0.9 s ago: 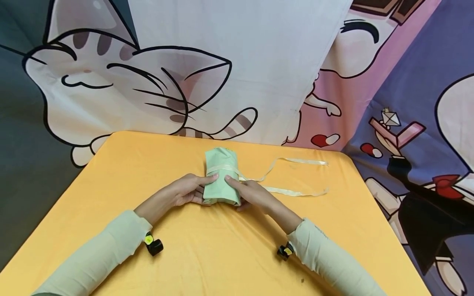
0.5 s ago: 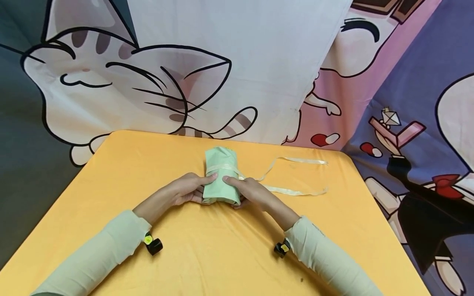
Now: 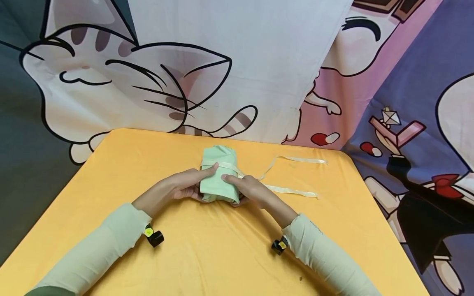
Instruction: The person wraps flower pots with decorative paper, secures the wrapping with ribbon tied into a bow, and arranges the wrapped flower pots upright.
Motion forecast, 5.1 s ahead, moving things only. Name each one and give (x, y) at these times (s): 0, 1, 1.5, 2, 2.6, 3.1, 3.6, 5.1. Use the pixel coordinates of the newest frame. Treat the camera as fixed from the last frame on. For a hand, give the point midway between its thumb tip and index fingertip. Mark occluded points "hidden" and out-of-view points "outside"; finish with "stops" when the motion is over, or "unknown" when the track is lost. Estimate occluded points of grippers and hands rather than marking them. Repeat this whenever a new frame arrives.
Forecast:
cream ribbon: (240, 174) (238, 163) (240, 170) (240, 171) (240, 174) (241, 174) (207, 137) (223, 165)
left hand: (216, 178) (213, 182) (213, 181) (213, 181) (214, 182) (214, 182) (214, 181) (197, 162)
right hand: (223, 186) (252, 161) (291, 180) (305, 185) (286, 158) (281, 145) (208, 150) (222, 189)

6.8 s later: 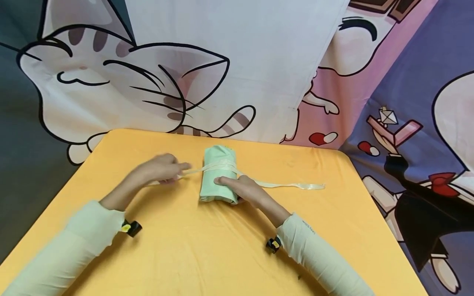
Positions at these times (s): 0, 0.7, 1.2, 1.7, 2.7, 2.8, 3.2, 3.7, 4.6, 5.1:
right hand: (218, 189) (229, 186) (232, 172) (233, 167) (226, 163) (227, 162) (225, 161) (228, 165) (239, 174) (256, 161)

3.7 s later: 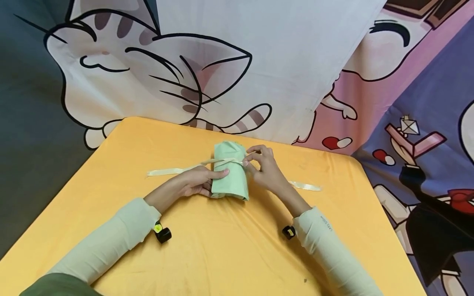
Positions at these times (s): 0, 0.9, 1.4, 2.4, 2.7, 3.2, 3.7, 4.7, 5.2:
left hand: (226, 179) (226, 179) (227, 178) (217, 178) (223, 167) (216, 173) (205, 176) (200, 173) (203, 168)
right hand: (243, 163) (254, 172) (272, 161) (245, 166) (246, 172) (256, 180) (262, 179) (273, 175) (265, 161)

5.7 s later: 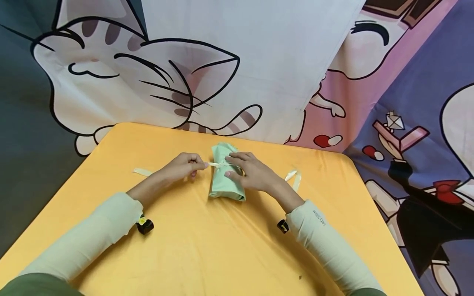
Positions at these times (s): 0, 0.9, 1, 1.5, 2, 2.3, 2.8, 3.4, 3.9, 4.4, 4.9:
left hand: (204, 169) (197, 155) (195, 152) (211, 150) (214, 148) (210, 151) (212, 170) (206, 161) (215, 155) (221, 156) (216, 158)

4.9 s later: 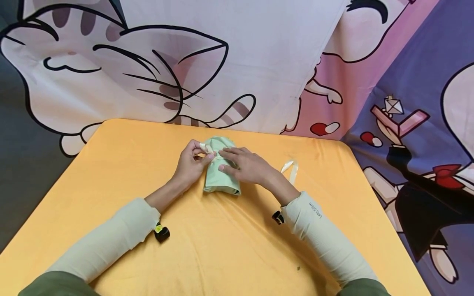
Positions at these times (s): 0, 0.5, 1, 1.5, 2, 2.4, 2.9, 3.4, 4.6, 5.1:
cream ribbon: (213, 153) (213, 154) (217, 156) (227, 159) (226, 159) (220, 160) (220, 158) (220, 157) (216, 155) (217, 154)
left hand: (209, 153) (213, 154) (215, 156) (215, 158) (213, 158) (214, 158) (216, 157) (212, 152) (209, 151) (174, 134)

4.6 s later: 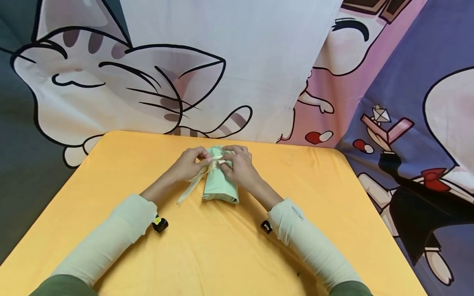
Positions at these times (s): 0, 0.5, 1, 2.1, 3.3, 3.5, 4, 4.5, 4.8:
cream ribbon: (215, 163) (215, 162) (215, 163) (219, 160) (221, 165) (221, 166) (223, 166) (225, 168) (226, 168)
left hand: (208, 159) (174, 143) (167, 152) (232, 187) (218, 165) stops
right hand: (217, 165) (217, 165) (217, 165) (220, 164) (216, 162) (220, 160) (225, 175) (249, 183) (264, 178)

